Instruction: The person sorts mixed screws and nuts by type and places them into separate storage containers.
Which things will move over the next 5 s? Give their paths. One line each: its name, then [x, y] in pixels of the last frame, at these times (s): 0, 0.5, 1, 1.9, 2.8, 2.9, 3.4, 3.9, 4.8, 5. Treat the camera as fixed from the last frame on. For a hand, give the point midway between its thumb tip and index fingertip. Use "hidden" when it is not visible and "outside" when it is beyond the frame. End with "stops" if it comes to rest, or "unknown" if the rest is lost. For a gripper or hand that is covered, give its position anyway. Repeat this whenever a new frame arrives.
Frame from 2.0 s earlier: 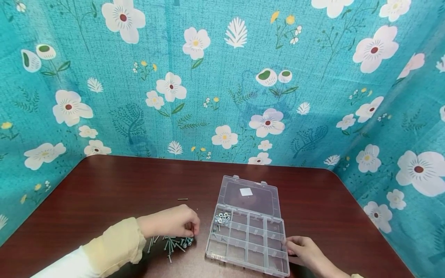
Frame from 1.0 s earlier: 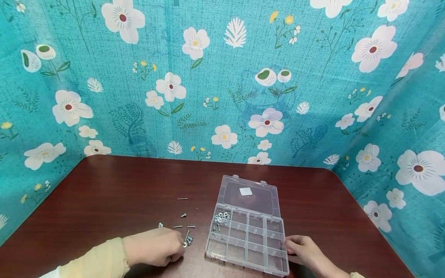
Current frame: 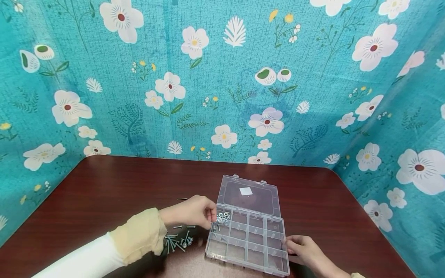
small silver screw: [214, 224] [224, 224] [219, 229] [219, 229] hidden hidden hidden hidden hidden hidden
short flanged bolt: [189, 239] [189, 239] [189, 239] [191, 239] [211, 244] [212, 244] [212, 254] stops
left hand: [212, 225] [224, 225] [216, 227] [197, 240] [214, 245] [215, 243] [218, 240] [194, 250] [189, 251] [194, 249]

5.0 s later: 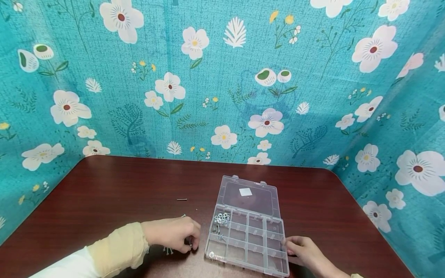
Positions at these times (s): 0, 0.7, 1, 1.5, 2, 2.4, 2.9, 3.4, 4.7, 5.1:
short flanged bolt: [191, 246] [220, 247] [222, 252] stops
short flanged bolt: hidden hidden hidden hidden [185, 243] [186, 244] [208, 242] [212, 245] stops
left hand: [194, 250] [223, 249] [222, 247] [197, 246] [186, 249] [190, 247] [212, 242] [218, 242] [183, 243] [183, 241]

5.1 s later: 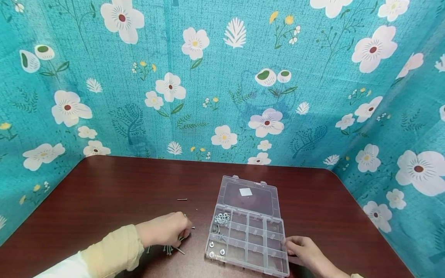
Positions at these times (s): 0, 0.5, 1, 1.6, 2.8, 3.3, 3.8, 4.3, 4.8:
short dark bolt: [181, 238] [201, 236] [219, 245] [223, 247] stops
short silver bolt: [184, 216] [184, 216] [184, 216] hidden [191, 216] [209, 230] [216, 241] stops
left hand: [183, 240] [203, 236] [219, 245] [207, 214] [194, 220] [212, 233] [217, 240] [192, 223] [168, 226]

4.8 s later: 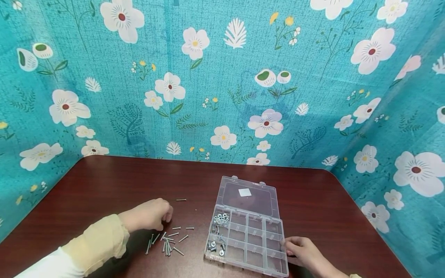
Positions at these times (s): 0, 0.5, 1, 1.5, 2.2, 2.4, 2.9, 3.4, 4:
short silver bolt: [163, 225] [165, 227] [197, 230] [217, 242] hidden hidden hidden hidden hidden
thin metal screw: [170, 240] [170, 240] [170, 240] [172, 241] [174, 242] [174, 242] [173, 242] [198, 233] [234, 214]
left hand: [167, 227] [167, 226] [200, 232] [219, 241] [183, 240] [176, 240] [172, 243] [198, 233] [235, 215]

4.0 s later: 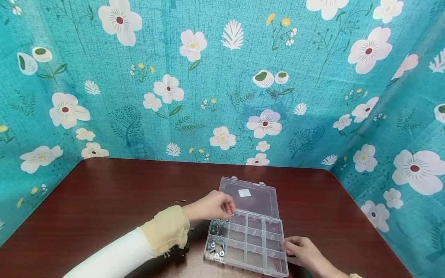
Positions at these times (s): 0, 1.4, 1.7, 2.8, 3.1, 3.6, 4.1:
thin metal screw: [233, 215] [241, 225] stops
thin metal screw: [181, 201] [186, 201] [185, 202] [232, 212] [237, 214] [234, 219] [234, 219]
left hand: [234, 216] [191, 202] [187, 204] [235, 213] [240, 213] [228, 214] [197, 222]

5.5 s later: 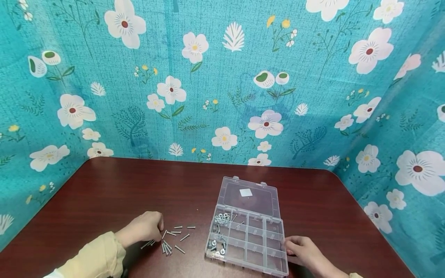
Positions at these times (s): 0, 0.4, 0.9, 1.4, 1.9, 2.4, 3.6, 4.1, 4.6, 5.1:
thin metal screw: [157, 238] [174, 229] [213, 212] [240, 213] [238, 218] stops
long silver screw: [180, 249] [180, 249] [180, 249] [180, 249] [180, 249] [180, 249] [195, 251] [232, 232] [236, 232] [236, 236]
left hand: [161, 235] [176, 227] [217, 212] [244, 214] [240, 220] [203, 240] [194, 251] [233, 233] [241, 225] [216, 230]

